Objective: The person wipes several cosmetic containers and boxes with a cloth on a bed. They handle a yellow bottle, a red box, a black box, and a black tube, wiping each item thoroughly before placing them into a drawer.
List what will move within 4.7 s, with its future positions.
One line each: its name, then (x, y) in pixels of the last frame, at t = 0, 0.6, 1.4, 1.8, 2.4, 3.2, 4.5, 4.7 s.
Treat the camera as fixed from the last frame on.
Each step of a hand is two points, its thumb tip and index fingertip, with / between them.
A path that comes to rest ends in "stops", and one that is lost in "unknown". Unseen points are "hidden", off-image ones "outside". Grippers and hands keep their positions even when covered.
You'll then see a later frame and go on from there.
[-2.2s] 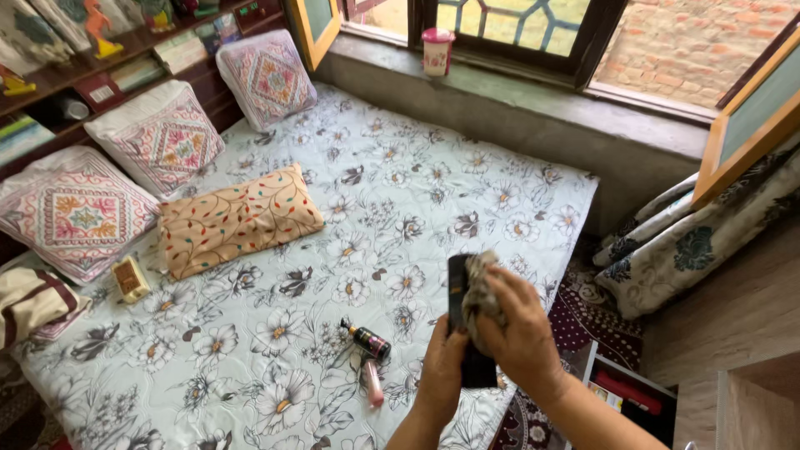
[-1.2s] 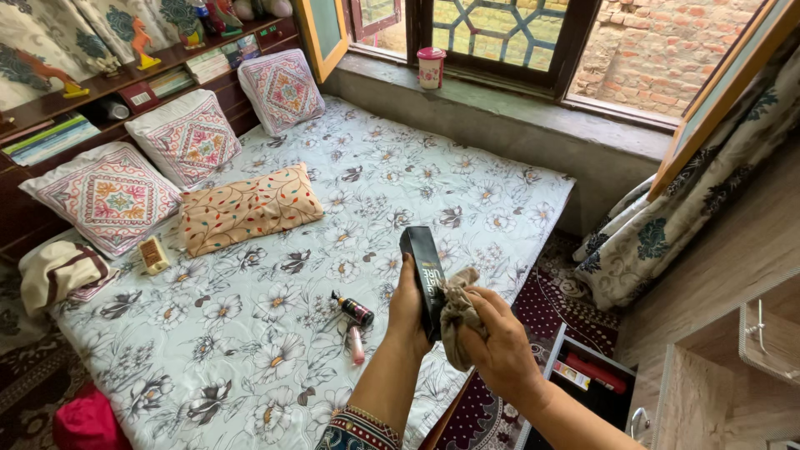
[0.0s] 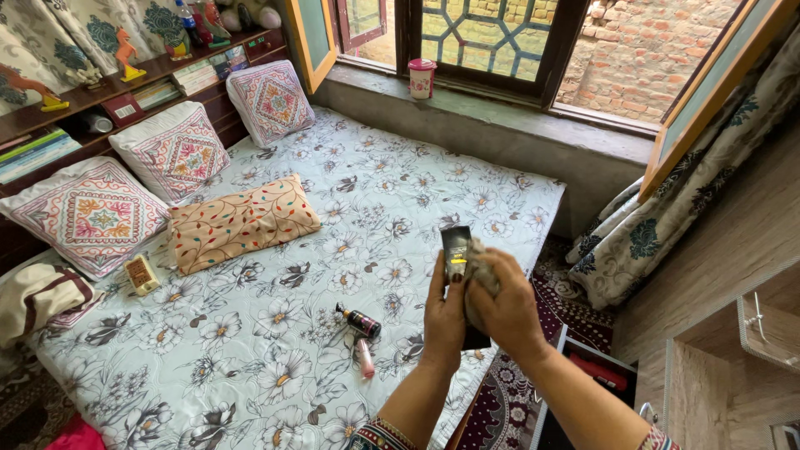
black rectangular box: (461, 283) (487, 295) (476, 281) (489, 247) (477, 250) (469, 236) (461, 290) (439, 267)
grey-beige wiping cloth: (481, 278) (504, 258) (489, 256) (502, 246) (489, 248) (484, 261) (477, 242) (452, 303)
left hand: (455, 278)/(443, 250) (478, 277)/(489, 264) (468, 263)/(476, 245) (474, 263)/(476, 234) (467, 266)/(467, 238) (458, 263)/(455, 234) (450, 296)/(448, 266) (428, 285)/(429, 258)
right hand: (474, 280)/(475, 262) (498, 262)/(503, 242) (477, 283)/(480, 257) (493, 259)/(497, 230) (483, 263)/(484, 238) (477, 270)/(479, 247) (467, 249)/(477, 226) (443, 305)/(453, 275)

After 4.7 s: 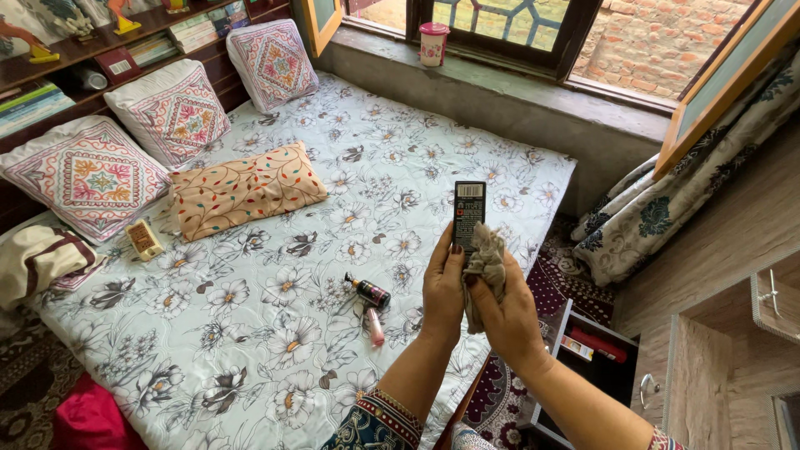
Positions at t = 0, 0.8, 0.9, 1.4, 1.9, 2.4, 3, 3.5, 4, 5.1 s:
black rectangular box: (468, 234) (503, 257) (508, 257) (479, 243) (486, 240) (500, 243) (517, 275) (539, 266) (549, 235) (564, 235)
grey-beige wiping cloth: (485, 269) (531, 222) (536, 211) (514, 274) (490, 290) (508, 263) (582, 227) (546, 258) (552, 280) (573, 260)
left hand: (457, 252)/(456, 226) (492, 265)/(491, 237) (497, 264)/(496, 235) (491, 250)/(491, 239) (470, 249)/(508, 250) (478, 255)/(505, 251) (513, 267)/(517, 275) (524, 250)/(545, 257) (524, 238)/(555, 250) (557, 245)/(557, 219)
right hand: (477, 271)/(485, 241) (521, 221)/(520, 224) (528, 208)/(527, 212) (507, 269)/(509, 263) (474, 307)/(478, 272) (491, 292)/(487, 263) (609, 193)/(600, 188) (542, 275)/(542, 248) (555, 286)/(548, 264) (576, 279)/(574, 255)

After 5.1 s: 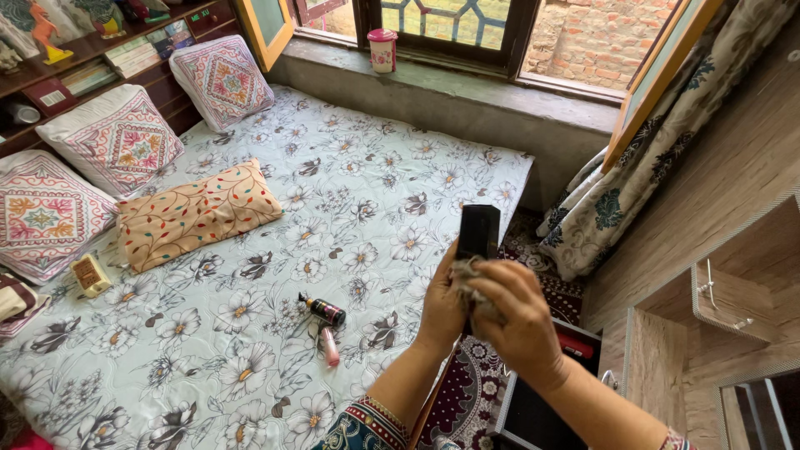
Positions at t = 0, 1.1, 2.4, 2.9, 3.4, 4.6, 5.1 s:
black rectangular box: (476, 252) (472, 285) (463, 288) (389, 276) (368, 306) (357, 299) (358, 308)
grey-beige wiping cloth: (471, 283) (475, 265) (467, 225) (443, 290) (370, 280) (359, 267) (368, 283)
left hand: (467, 263)/(471, 235) (457, 278)/(453, 249) (465, 298)/(434, 248) (404, 293)/(383, 265) (381, 319)/(367, 283) (365, 324)/(353, 288) (369, 328)/(358, 290)
right hand: (476, 302)/(471, 279) (471, 269)/(469, 257) (457, 233)/(462, 212) (434, 292)/(429, 279) (365, 287)/(366, 266) (361, 287)/(358, 269) (370, 289)/(369, 270)

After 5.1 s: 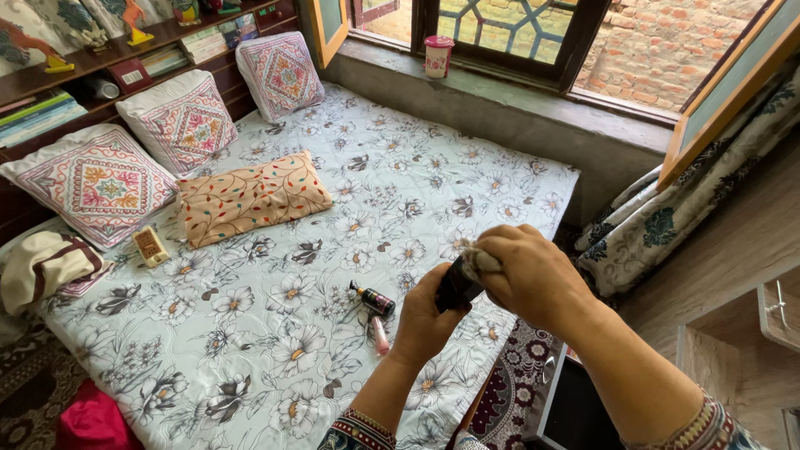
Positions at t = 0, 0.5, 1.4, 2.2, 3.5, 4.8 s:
black rectangular box: (458, 285) (462, 297) (444, 263) (446, 250) (448, 259) (448, 246)
grey-beige wiping cloth: (479, 260) (472, 248) (457, 247) (464, 251) (463, 273) (518, 293)
left hand: (468, 305)/(460, 268) (454, 276)/(456, 253) (430, 255)/(449, 249) (429, 242)/(453, 244) (431, 251)/(454, 249) (407, 235)/(394, 235)
right hand: (483, 264)/(479, 249) (470, 278)/(476, 243) (452, 280)/(448, 256) (460, 279)/(468, 237) (461, 296)/(460, 260) (504, 279)/(512, 251)

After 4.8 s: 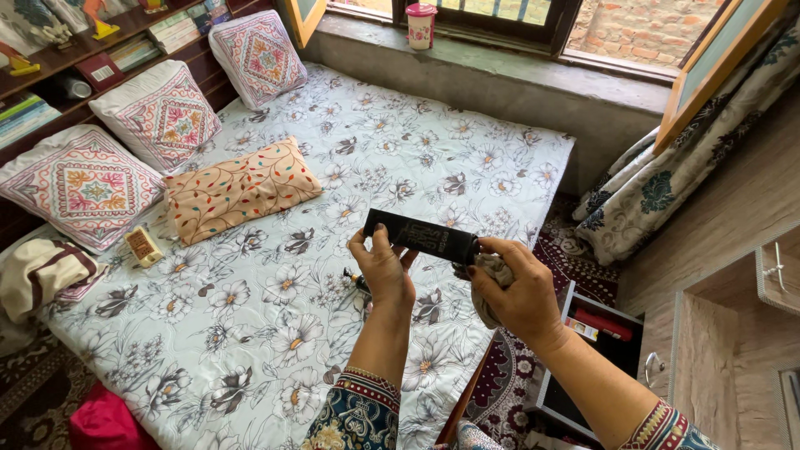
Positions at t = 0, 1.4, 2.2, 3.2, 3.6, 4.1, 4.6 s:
black rectangular box: (421, 236) (407, 277) (436, 308) (420, 231) (478, 252) (495, 247) (488, 252)
grey-beige wiping cloth: (491, 283) (539, 273) (484, 312) (449, 239) (467, 177) (489, 160) (494, 177)
black cylindrical tube: hidden (488, 217) (452, 260) hidden hidden (509, 270) (509, 270)
left hand: (380, 226)/(369, 226) (383, 282)/(382, 288) (415, 304)/(423, 300) (398, 204)/(392, 183) (449, 195)/(443, 168) (472, 199)/(463, 170) (466, 203)/(463, 173)
right hand: (476, 269)/(484, 240) (530, 256)/(531, 244) (481, 286)/(486, 297) (449, 272)/(442, 239) (470, 208)/(465, 179) (489, 195)/(496, 155) (490, 193)/(499, 156)

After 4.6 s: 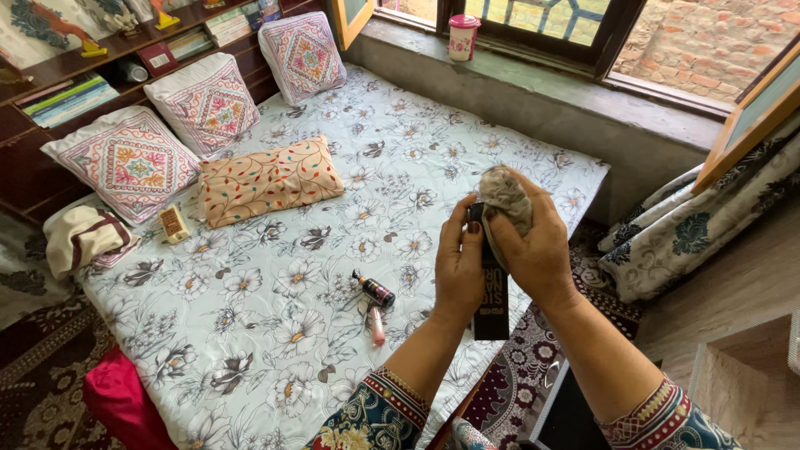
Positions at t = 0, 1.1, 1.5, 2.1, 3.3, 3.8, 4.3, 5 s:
black rectangular box: (489, 275) (468, 228) (444, 199) (476, 263) (484, 254) (470, 233) (482, 234) (472, 226)
grey-beige wiping cloth: (504, 202) (490, 239) (482, 284) (507, 249) (514, 227) (505, 272) (513, 265) (542, 276)
left hand: (473, 225)/(473, 195) (454, 215)/(469, 197) (436, 199)/(455, 189) (478, 224)/(475, 217) (497, 267)/(497, 228) (451, 197)/(465, 197) (469, 196)/(481, 190) (463, 211)/(468, 202)
right hand: (498, 218)/(512, 183) (478, 247)/(481, 215) (471, 284)/(472, 254) (495, 254)/(493, 249) (498, 244)/(503, 226) (487, 269)/(493, 237) (493, 276)/(495, 251) (528, 286)/(536, 277)

